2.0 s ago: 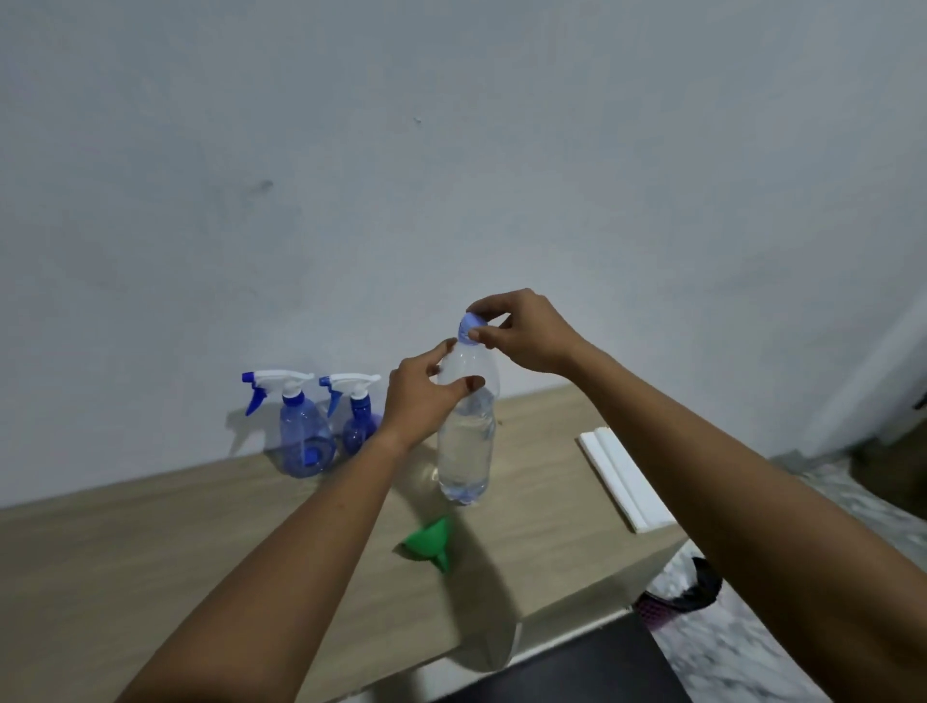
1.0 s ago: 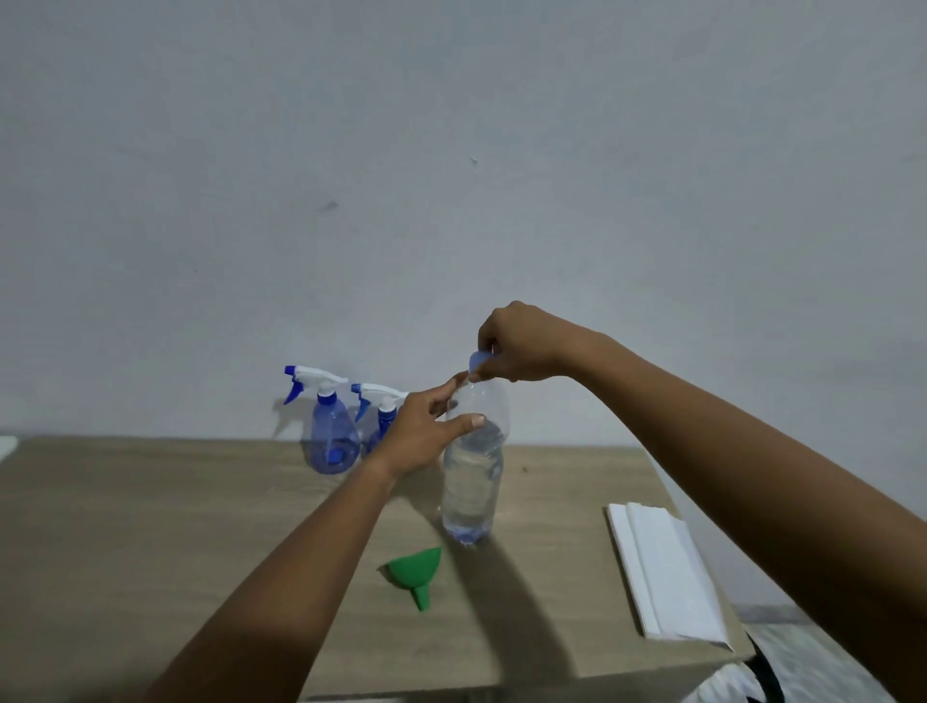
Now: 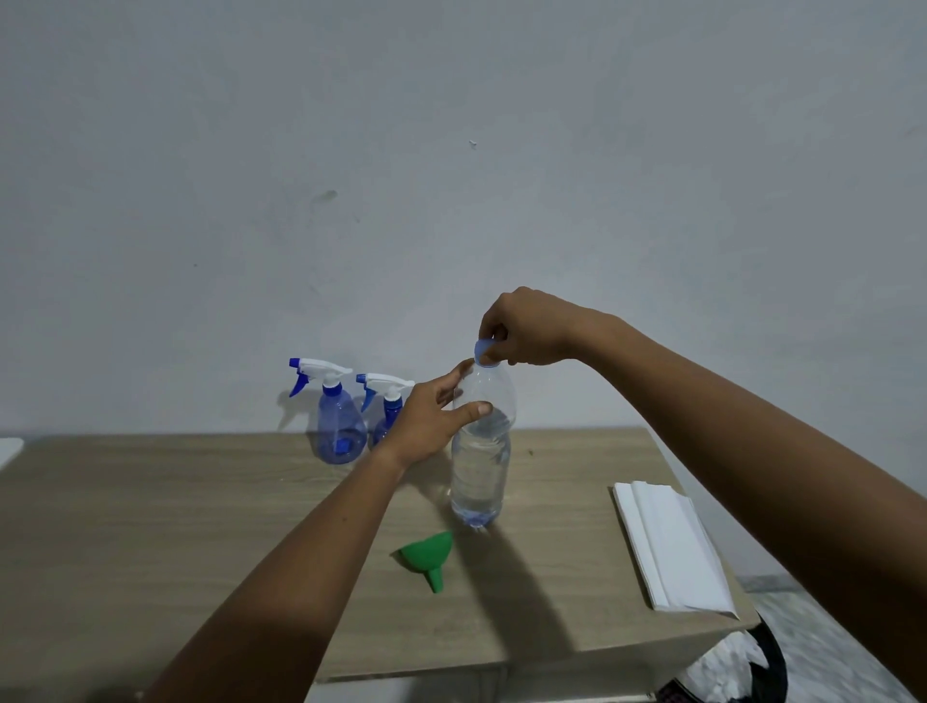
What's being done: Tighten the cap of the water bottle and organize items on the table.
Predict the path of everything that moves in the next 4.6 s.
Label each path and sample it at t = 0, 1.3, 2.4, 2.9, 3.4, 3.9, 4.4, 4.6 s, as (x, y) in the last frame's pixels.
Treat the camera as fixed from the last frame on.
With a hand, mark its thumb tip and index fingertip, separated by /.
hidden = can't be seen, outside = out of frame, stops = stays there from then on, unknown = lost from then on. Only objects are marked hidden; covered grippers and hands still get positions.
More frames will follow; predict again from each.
clear plastic water bottle: (482, 442) (483, 440) (484, 430) (484, 429) (486, 421) (504, 368) stops
blue bottle cap: (485, 351) (486, 349) (488, 351) (489, 351) (490, 344) (509, 301) stops
green plastic funnel: (427, 555) (427, 555) (427, 527) (412, 535) (419, 509) (449, 443) stops
left hand: (487, 406)/(467, 360) (488, 404)/(471, 361) (403, 540)/(404, 536) (417, 553)/(390, 532) (435, 526)/(400, 494) (459, 453)/(441, 447) (459, 450)/(438, 437) (466, 472)/(447, 451)
right hand: (483, 356)/(489, 352) (476, 348)/(502, 347) (462, 467)/(490, 426) (464, 467)/(491, 425) (465, 468)/(496, 418) (481, 410)/(512, 371) (477, 415)/(512, 368) (508, 447)/(536, 417)

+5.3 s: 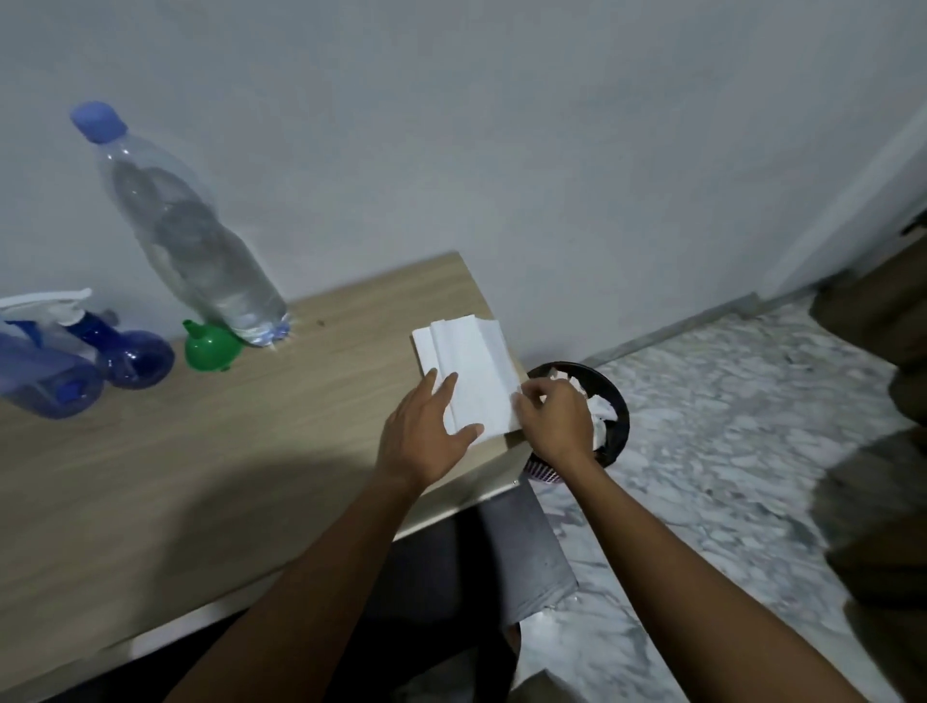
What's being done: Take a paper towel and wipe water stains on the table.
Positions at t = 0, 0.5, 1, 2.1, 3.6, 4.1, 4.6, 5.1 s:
white paper towel sheet: (475, 373) (475, 373) (477, 367) (350, 345) (203, 422) (165, 472) (51, 450) (24, 438)
left hand: (480, 421)/(450, 372) (481, 428)/(451, 381) (477, 429)/(448, 376) (324, 480)/(320, 462) (112, 604)/(82, 525) (89, 601)/(65, 530) (19, 615)/outside (17, 607)/outside
right hand: (518, 393)/(520, 396) (523, 382)/(518, 389) (495, 348)/(503, 350) (356, 351)/(349, 340) (166, 488)/(193, 446) (139, 527)/(152, 479) (53, 475)/(31, 472) outside/(9, 443)

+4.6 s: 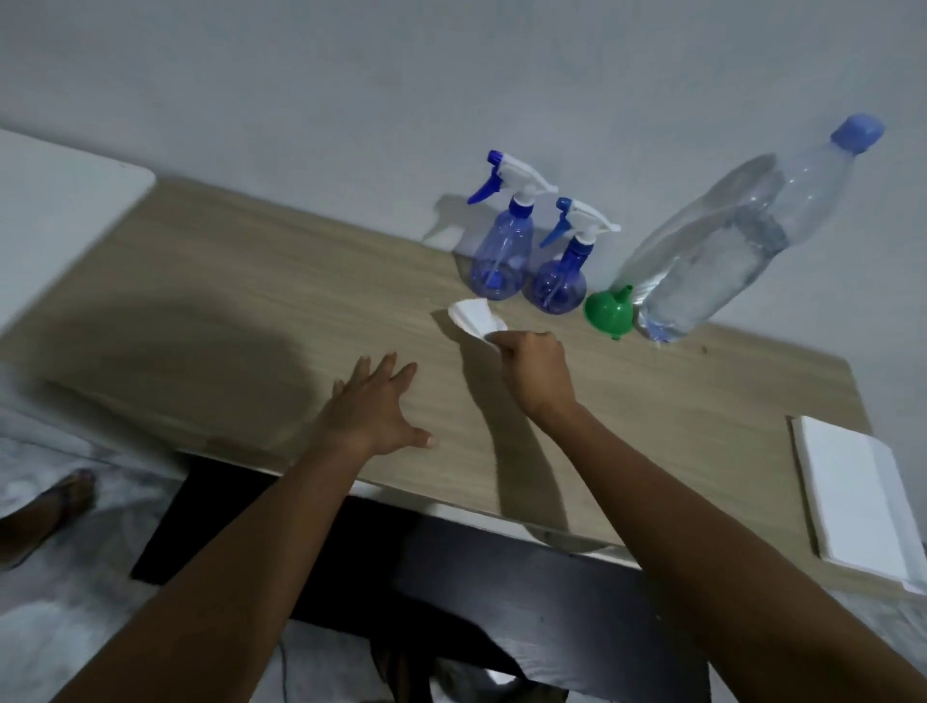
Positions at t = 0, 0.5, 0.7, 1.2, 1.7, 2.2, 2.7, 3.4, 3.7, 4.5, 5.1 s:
white paper towel sheet: (479, 322) (448, 293) (456, 294) (447, 367) (464, 421) (538, 379) (565, 354) (591, 490) (641, 448) (686, 363) (546, 404)
left hand: (439, 442)/(411, 359) (438, 435)/(410, 353) (439, 432)/(411, 353) (435, 444)/(406, 369) (446, 489)/(407, 401) (512, 461)/(491, 378) (529, 463)/(515, 374) (558, 521)/(551, 417) (581, 520)/(571, 423) (629, 505)/(605, 409) (499, 487)/(459, 425)
right hand: (507, 352)/(483, 336) (451, 323)/(456, 297) (438, 331)/(451, 300) (449, 412)/(446, 381) (491, 459)/(477, 445) (560, 370)/(542, 360) (576, 378)/(574, 351) (612, 523)/(595, 483) (668, 464)/(655, 461) (706, 373)/(699, 375) (552, 447)/(542, 409)

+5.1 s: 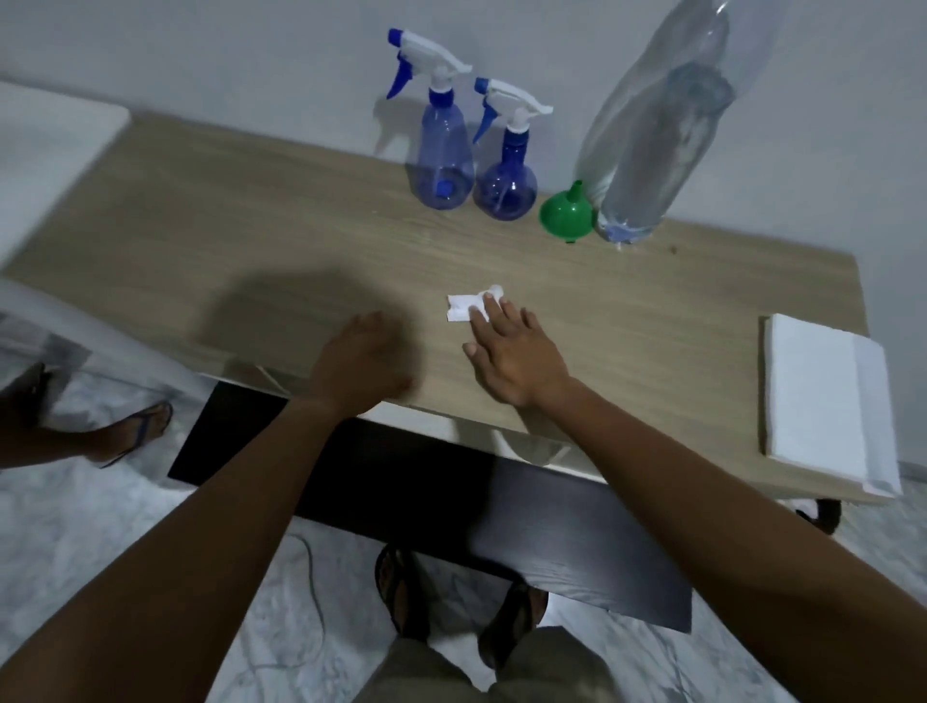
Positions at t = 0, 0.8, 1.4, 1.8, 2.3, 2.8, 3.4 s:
white paper towel sheet: (475, 304) (384, 269) (394, 293) (473, 378) (847, 410) outside outside
left hand: (420, 380)/(394, 328) (340, 358)/(332, 294) (343, 358)/(329, 303) (412, 414)/(402, 352) (688, 440)/(699, 382) (895, 439)/(850, 358) (898, 438)/(859, 348)
right hand: (474, 343)/(479, 313) (373, 309)/(397, 272) (383, 330)/(405, 301) (490, 406)/(467, 382) (860, 437)/(845, 418) outside outside

